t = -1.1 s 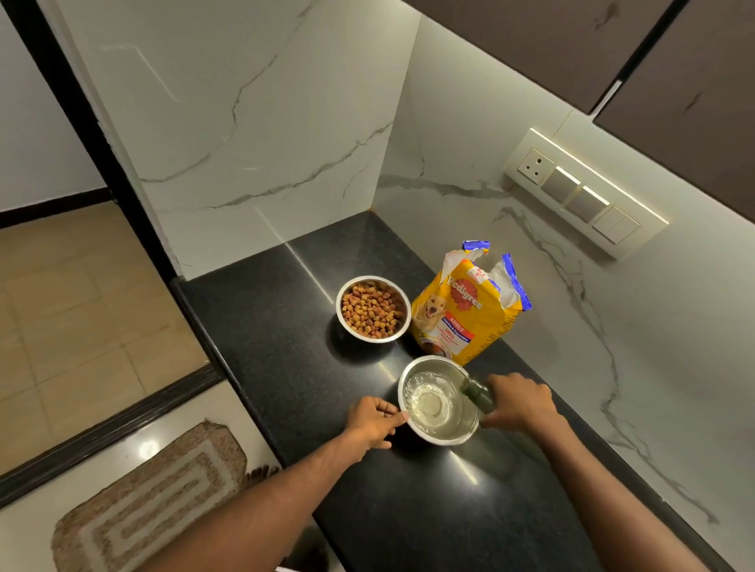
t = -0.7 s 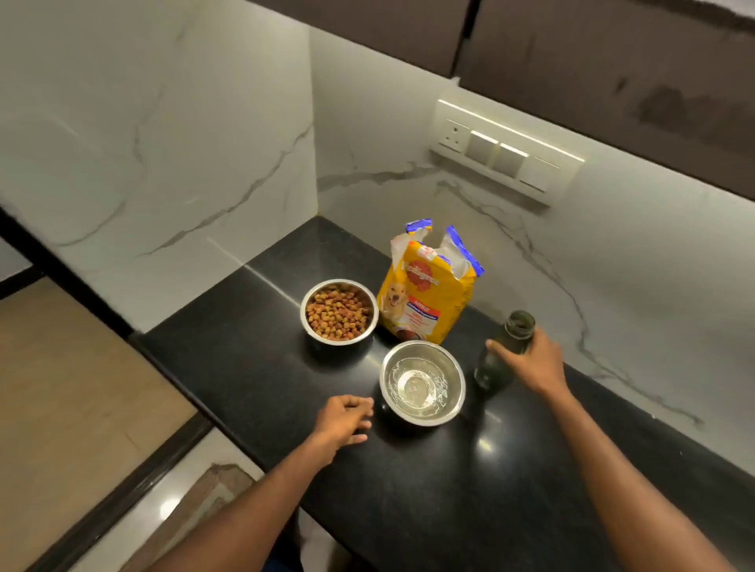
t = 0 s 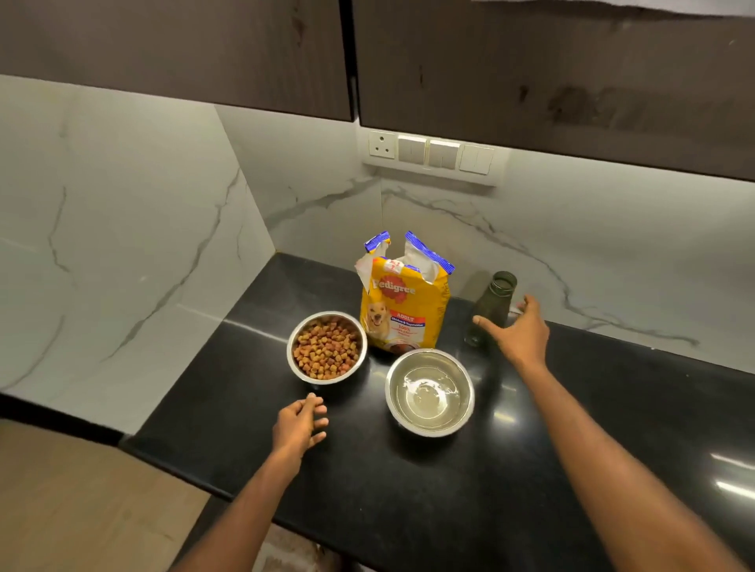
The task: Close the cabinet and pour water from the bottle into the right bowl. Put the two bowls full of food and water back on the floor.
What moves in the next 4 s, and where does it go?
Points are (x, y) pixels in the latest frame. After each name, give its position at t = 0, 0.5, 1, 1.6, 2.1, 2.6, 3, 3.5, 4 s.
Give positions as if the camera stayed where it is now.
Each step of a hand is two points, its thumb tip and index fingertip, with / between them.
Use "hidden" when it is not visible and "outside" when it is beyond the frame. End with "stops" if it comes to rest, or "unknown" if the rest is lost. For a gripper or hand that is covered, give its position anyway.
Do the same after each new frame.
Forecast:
steel bowl of dog kibble: (327, 348) (324, 348) (310, 360) (131, 516) outside outside outside outside outside
steel water bowl: (429, 393) (426, 392) (420, 395) (293, 443) (43, 569) outside outside outside (41, 483)
left hand: (312, 396)/(321, 402) (305, 368)/(315, 376) (290, 385)/(297, 381) (111, 569)/(125, 553) outside outside outside outside outside
right hand: (477, 322)/(518, 305) (451, 410)/(440, 427) (446, 417)/(433, 421) (327, 447)/(314, 462) (75, 548)/outside outside outside outside (52, 476)/(46, 478)

